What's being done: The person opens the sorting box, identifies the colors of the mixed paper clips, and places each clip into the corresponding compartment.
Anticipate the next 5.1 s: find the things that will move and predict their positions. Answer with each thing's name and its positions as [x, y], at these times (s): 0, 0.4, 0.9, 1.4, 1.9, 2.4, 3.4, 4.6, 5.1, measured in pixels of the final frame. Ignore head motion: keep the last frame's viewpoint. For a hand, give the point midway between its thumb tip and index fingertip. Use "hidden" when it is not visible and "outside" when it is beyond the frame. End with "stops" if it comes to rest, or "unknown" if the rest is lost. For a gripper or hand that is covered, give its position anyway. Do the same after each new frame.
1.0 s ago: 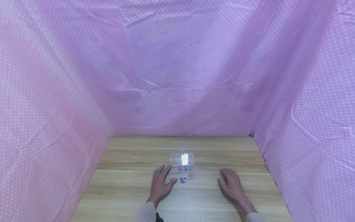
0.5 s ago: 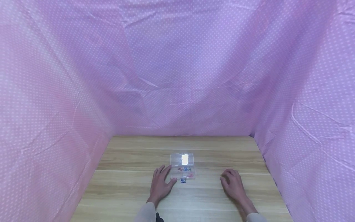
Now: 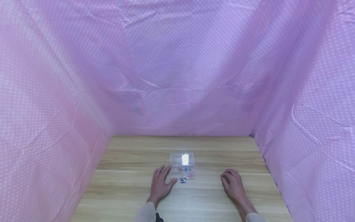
small red paper clip: [221, 176] [221, 176] [222, 175] [218, 175] [215, 174] [209, 173] [193, 169] [180, 168] [179, 168]
right hand: [221, 179] [221, 180] [221, 178] [218, 177] [214, 177] [208, 176] [192, 173] [180, 170] [178, 170]

